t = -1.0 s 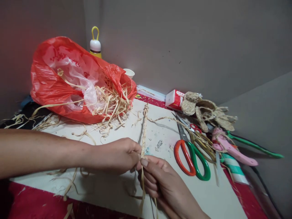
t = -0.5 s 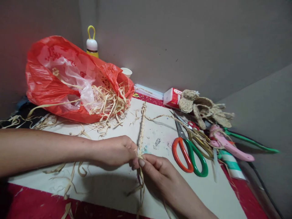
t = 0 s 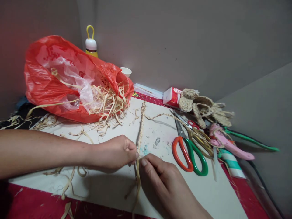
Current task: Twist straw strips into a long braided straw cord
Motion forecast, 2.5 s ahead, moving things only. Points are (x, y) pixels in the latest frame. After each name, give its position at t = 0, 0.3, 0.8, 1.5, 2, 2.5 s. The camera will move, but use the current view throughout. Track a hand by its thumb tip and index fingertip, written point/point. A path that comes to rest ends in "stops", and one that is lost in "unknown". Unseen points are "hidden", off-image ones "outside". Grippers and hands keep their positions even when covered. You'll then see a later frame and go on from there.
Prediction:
left hand: (138, 157)/(132, 163) (142, 157)/(136, 167) (149, 158)/(142, 171) (149, 157)/(143, 173) (139, 160)/(138, 172) (139, 167)/(139, 176)
right hand: (141, 159)/(146, 175) (138, 165)/(142, 183) (134, 173)/(134, 182) (146, 151)/(139, 158) (137, 155)/(143, 174) (136, 154)/(142, 176)

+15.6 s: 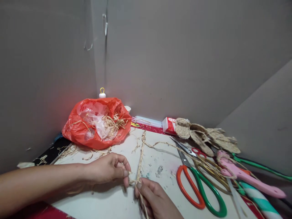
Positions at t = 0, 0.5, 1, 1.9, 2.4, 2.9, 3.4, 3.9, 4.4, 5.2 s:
left hand: (133, 174)/(130, 173) (140, 185)/(133, 183) (140, 181)/(133, 179) (137, 183)/(136, 184) (135, 179)/(136, 177) (141, 177)/(133, 188) (138, 182)/(136, 183) (143, 180)/(136, 179) (140, 182)/(136, 182) (138, 183)/(135, 188)
right hand: (134, 179)/(138, 194) (137, 177)/(140, 192) (137, 179)/(140, 193) (137, 180)/(143, 192) (137, 180)/(144, 192) (138, 179)/(138, 191) (138, 180)/(143, 193) (137, 180)/(135, 192) (137, 180)/(143, 195) (137, 182)/(145, 201)

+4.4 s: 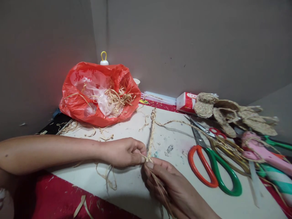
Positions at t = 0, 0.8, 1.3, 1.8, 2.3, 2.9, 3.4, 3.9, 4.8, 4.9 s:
left hand: (149, 163)/(143, 162) (145, 163)/(142, 168) (150, 166)/(145, 171) (161, 167)/(153, 182) (150, 163)/(143, 171) (156, 162)/(147, 174) (147, 163)/(137, 171) (148, 176)/(149, 182) (126, 145)/(116, 149) (120, 127)/(117, 129)
right hand: (145, 160)/(151, 176) (145, 162)/(152, 180) (142, 175)/(149, 192) (147, 182)/(142, 178) (170, 165)/(167, 177) (148, 158)/(152, 178) (148, 158)/(152, 177) (147, 161)/(156, 183) (147, 161)/(143, 175) (146, 161)/(144, 175)

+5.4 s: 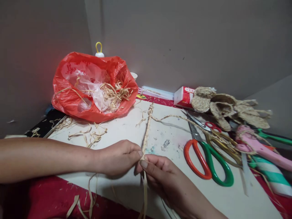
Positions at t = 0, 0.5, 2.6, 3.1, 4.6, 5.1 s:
left hand: (144, 156)/(139, 170) (148, 160)/(140, 170) (148, 160)/(142, 173) (145, 163)/(141, 176) (137, 173)/(146, 169) (139, 162)/(133, 173)
right hand: (142, 158)/(139, 172) (140, 162)/(138, 174) (159, 155)/(157, 169) (141, 160)/(142, 178) (137, 159)/(136, 174) (137, 160)/(141, 177)

